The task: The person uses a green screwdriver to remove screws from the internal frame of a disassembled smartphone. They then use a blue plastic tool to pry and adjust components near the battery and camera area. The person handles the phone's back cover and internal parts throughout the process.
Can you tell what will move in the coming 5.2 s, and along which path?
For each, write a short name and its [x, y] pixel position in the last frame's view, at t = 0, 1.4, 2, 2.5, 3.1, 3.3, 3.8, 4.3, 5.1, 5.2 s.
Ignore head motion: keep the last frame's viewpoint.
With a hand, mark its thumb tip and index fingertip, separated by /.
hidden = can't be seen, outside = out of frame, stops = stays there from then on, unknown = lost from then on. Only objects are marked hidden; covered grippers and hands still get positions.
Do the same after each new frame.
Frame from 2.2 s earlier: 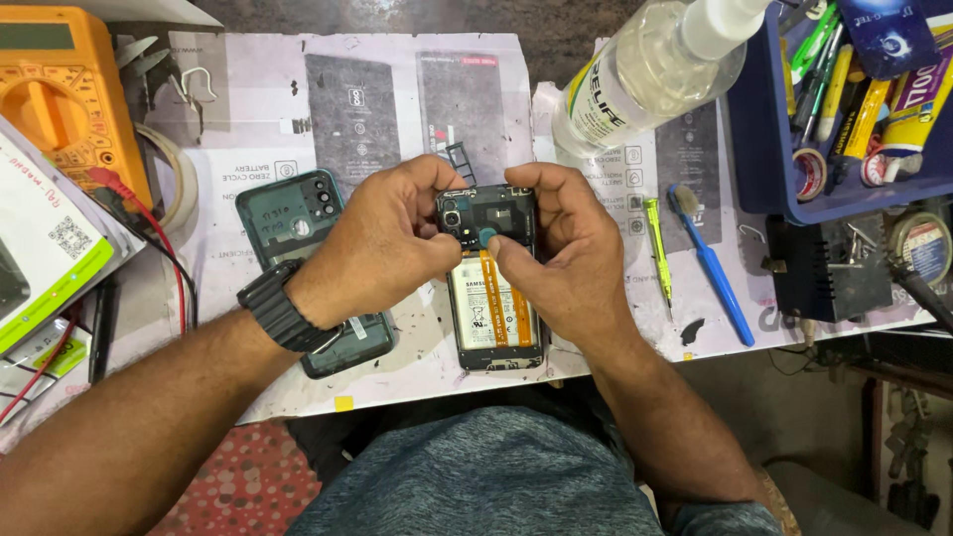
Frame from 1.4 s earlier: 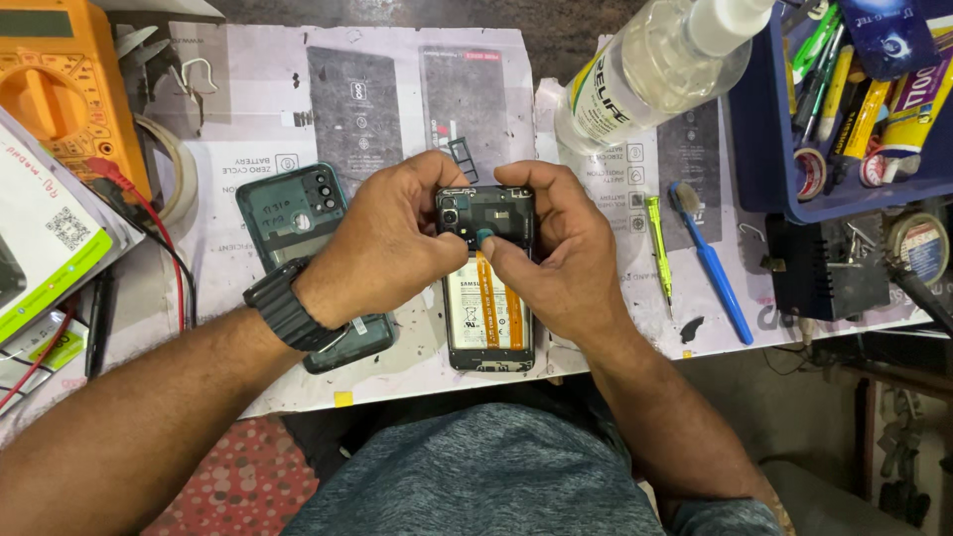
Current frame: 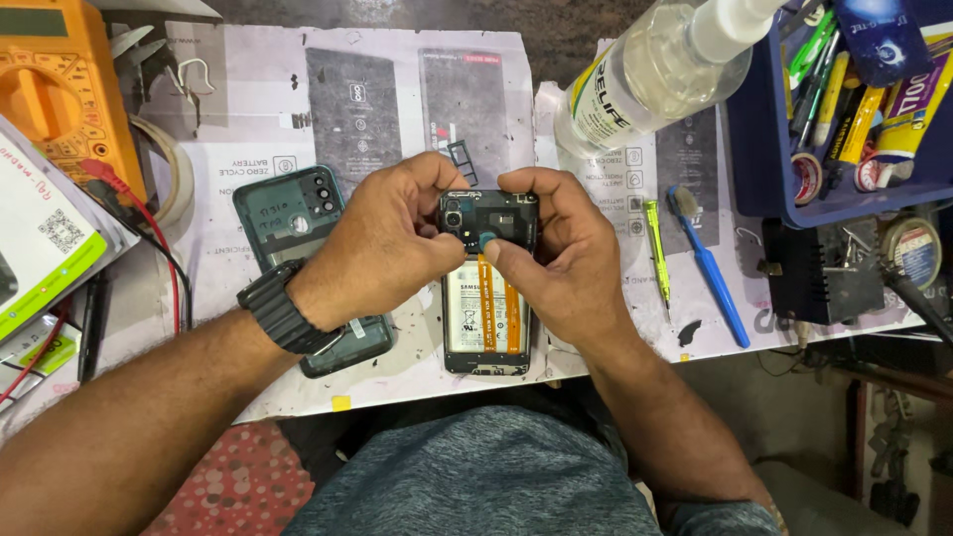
opened smartphone with exposed battery: [488, 283] [495, 277] [494, 274] [496, 276] [488, 283] [492, 283] [507, 303] [498, 292] [493, 278] [495, 274]
left hand: [458, 246]/[468, 213] [459, 243]/[478, 204] [462, 237]/[481, 201] [457, 238]/[481, 207] [455, 245]/[477, 211] [458, 258]/[484, 213] [472, 260]/[486, 225] [457, 247]/[481, 221] [455, 242]/[467, 215] [454, 239]/[466, 212]
right hand: [490, 246]/[504, 181] [505, 251]/[513, 229] [505, 247]/[509, 223] [508, 251]/[510, 230] [499, 247]/[504, 205] [500, 253]/[499, 218] [498, 281]/[513, 244] [499, 265]/[504, 249] [503, 248]/[502, 227] [507, 245]/[504, 228]

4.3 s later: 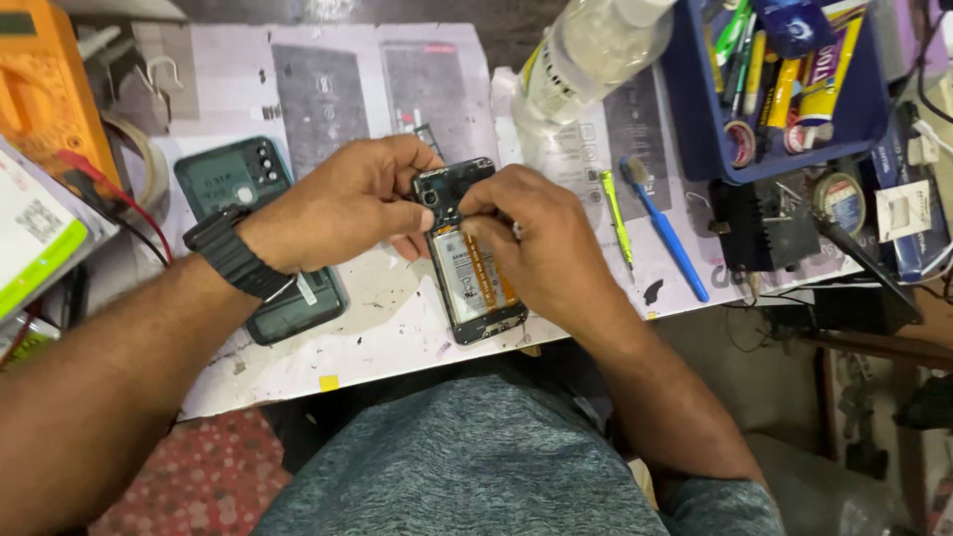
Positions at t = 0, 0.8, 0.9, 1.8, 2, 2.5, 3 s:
opened smartphone with exposed battery: [471, 253] [464, 243] [466, 239] [448, 236] [444, 230] [447, 233] [453, 243]
left hand: [428, 216]/[448, 191] [426, 212]/[435, 187] [424, 210]/[434, 185] [420, 224]/[446, 174] [419, 221]/[442, 174] [421, 221]/[451, 183] [416, 238]/[438, 200]
right hand: [468, 226]/[471, 208] [471, 213]/[468, 194] [474, 211]/[470, 195] [474, 216]/[485, 183] [474, 215]/[490, 170] [473, 210]/[503, 165] [473, 212]/[504, 166]

